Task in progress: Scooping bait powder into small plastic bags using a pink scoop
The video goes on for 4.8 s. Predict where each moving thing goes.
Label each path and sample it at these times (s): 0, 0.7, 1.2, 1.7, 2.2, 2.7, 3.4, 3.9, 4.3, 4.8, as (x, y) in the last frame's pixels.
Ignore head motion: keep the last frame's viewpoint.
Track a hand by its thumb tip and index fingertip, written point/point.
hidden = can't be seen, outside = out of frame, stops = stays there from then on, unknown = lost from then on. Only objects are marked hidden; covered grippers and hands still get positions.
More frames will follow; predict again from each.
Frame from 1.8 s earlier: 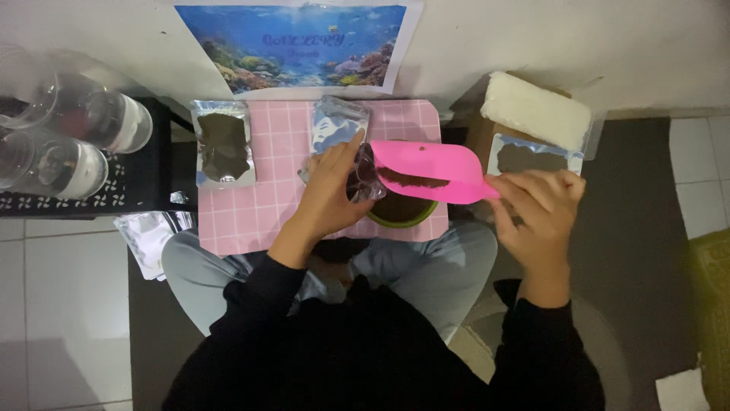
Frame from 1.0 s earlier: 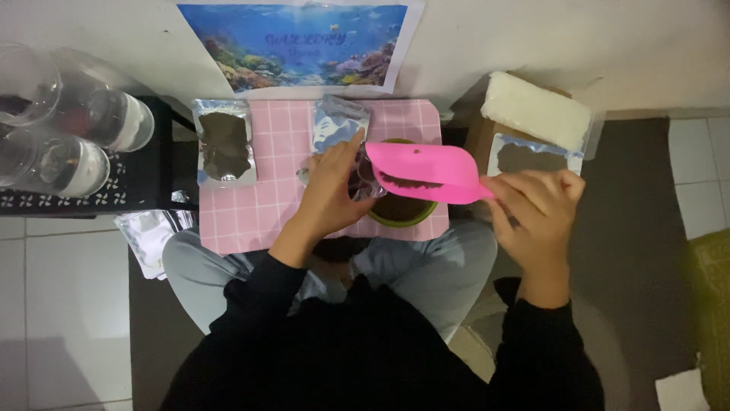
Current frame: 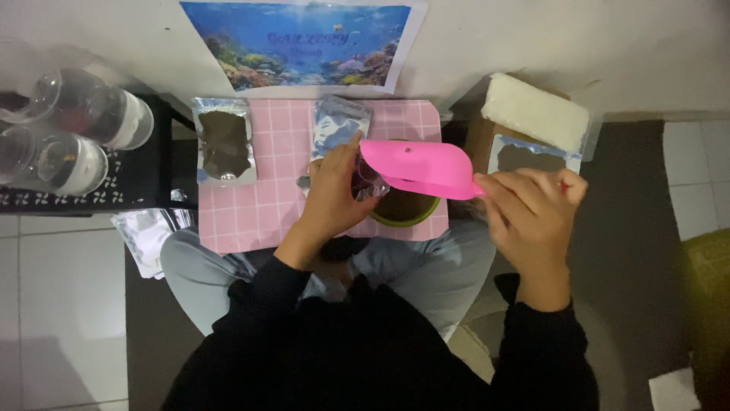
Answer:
pink plastic scoop: (429, 171) (427, 170) (420, 171) (418, 171) (459, 165) (439, 183) (424, 185) (444, 189) (447, 182) (462, 175)
clear-front silver zip bag: (365, 177) (364, 179) (362, 181) (360, 183) (359, 175) (346, 180) (348, 177) (349, 176) (348, 177) (350, 187)
left hand: (379, 200)/(361, 134) (380, 194)/(357, 133) (378, 194)/(355, 132) (380, 192)/(354, 133) (373, 200)/(350, 134) (366, 203)/(338, 138) (369, 197)/(342, 134) (370, 197)/(343, 132) (367, 200)/(342, 134) (369, 209)/(344, 144)
right hand: (483, 186)/(478, 183) (484, 183)/(475, 176) (472, 188)/(465, 178) (475, 182)/(464, 178) (502, 191)/(506, 176) (469, 202)/(472, 187) (450, 201)/(454, 188) (472, 213)/(481, 199) (473, 219)/(490, 204) (489, 207)/(506, 197)

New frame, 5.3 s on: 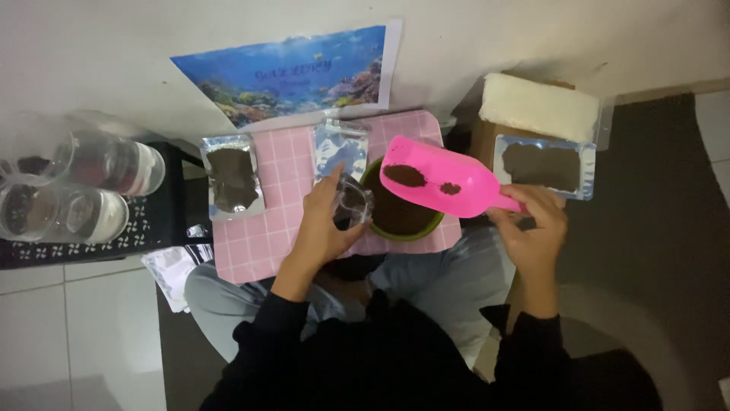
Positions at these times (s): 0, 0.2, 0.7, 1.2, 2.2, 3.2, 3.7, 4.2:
pink plastic scoop: (448, 183) (438, 189) (431, 194) (428, 195) (427, 199) (426, 196) (422, 191) (420, 187)
left hand: (372, 226)/(345, 163) (373, 229)/(348, 165) (370, 229)/(354, 159) (368, 232)/(354, 161) (370, 229)/(358, 158) stops
right hand: (483, 208)/(500, 193) (473, 207)/(488, 194) (468, 210)/(481, 200) (465, 211)/(476, 199) (470, 211)/(477, 205) (474, 207)/(477, 203) (473, 203)/(470, 196) (476, 204)/(470, 190)

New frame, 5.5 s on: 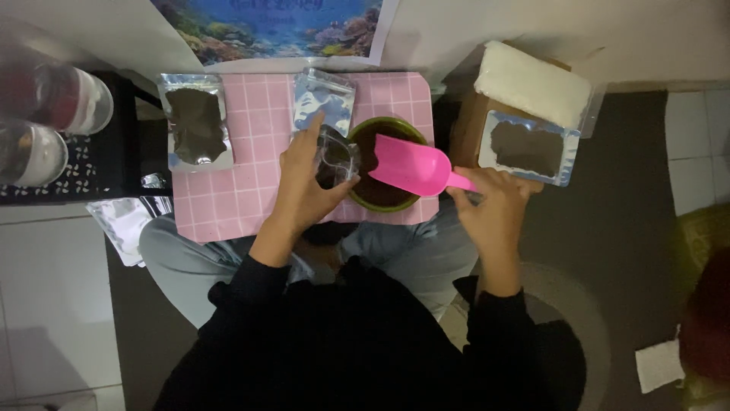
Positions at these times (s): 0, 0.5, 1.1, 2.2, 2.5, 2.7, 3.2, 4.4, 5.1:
pink plastic scoop: (420, 168) (420, 164) (438, 153) (416, 161) (415, 156) (412, 156) (414, 152) (408, 156) (440, 158)
left hand: (361, 182)/(323, 110) (359, 180)/(320, 110) (361, 182)/(326, 108) (360, 188)/(340, 112) (361, 189)/(341, 114) (358, 190)/(341, 113) (357, 191)/(340, 114) (366, 182)/(341, 113) (356, 172)/(306, 103)
right hand: (446, 187)/(454, 173) (448, 189)/(456, 172) (460, 190)/(478, 175) (465, 175)/(469, 165) (467, 171)/(471, 163) (470, 166)/(470, 162) (471, 167)/(473, 162) (468, 168)/(470, 167) (481, 174)/(479, 160)

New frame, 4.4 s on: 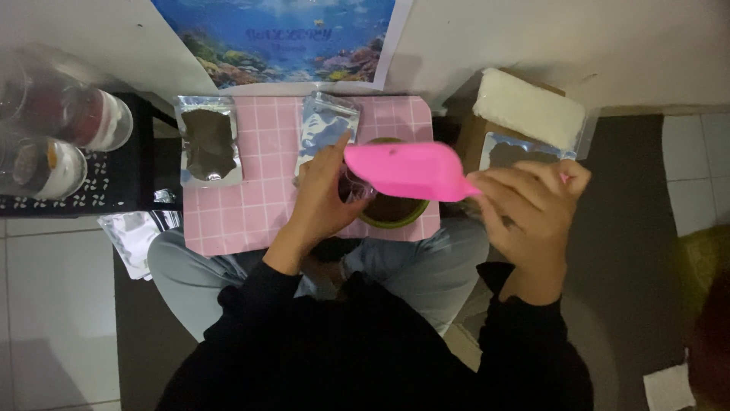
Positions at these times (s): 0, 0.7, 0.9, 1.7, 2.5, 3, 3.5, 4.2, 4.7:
pink plastic scoop: (415, 171) (443, 173) (415, 181) (401, 181) stops
clear-front silver zip bag: (352, 184) (336, 171) (335, 173) (306, 183) (296, 182) (302, 168) (293, 175) (300, 188) (285, 198)
left hand: (372, 197)/(349, 132) (362, 187)/(317, 122) (362, 193)/(316, 127) (278, 187)/(277, 161) (254, 185)/(264, 179) (253, 188)/(269, 185) (250, 187)/(263, 180) (257, 192)/(276, 189) (256, 186)/(265, 184)
right hand: (471, 183)/(473, 182) (482, 189)/(480, 176) (442, 191)/(443, 179) (327, 194)/(328, 217) (326, 178)/(316, 169) (337, 180)/(331, 170) (331, 190)/(329, 180) (327, 181)/(325, 187) (293, 188)/(298, 188)

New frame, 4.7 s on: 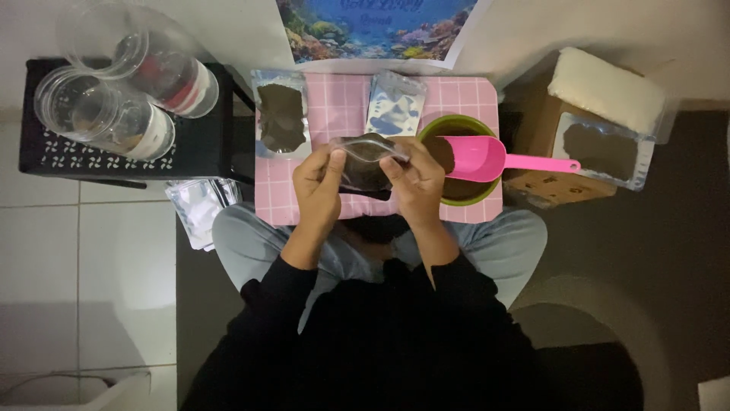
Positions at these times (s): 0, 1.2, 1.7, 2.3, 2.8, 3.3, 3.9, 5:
clear-front silver zip bag: (367, 166) (367, 177) (363, 180) (359, 179) (339, 186) (332, 177) (329, 177) (331, 116)
left hand: (339, 153)/(348, 152) (369, 163)/(366, 158) (355, 160)/(355, 162) (334, 152)/(339, 153) (313, 140)/(315, 145) (325, 160)/(320, 162) (300, 159)/(309, 166) (267, 150)/(250, 129)
right hand: (378, 155)/(382, 156) (371, 157)/(376, 161) (377, 158)/(384, 165) (379, 153)/(390, 167) (339, 202)/(346, 188) (352, 187)/(351, 170) (345, 189)/(348, 177) (351, 139)/(358, 119)

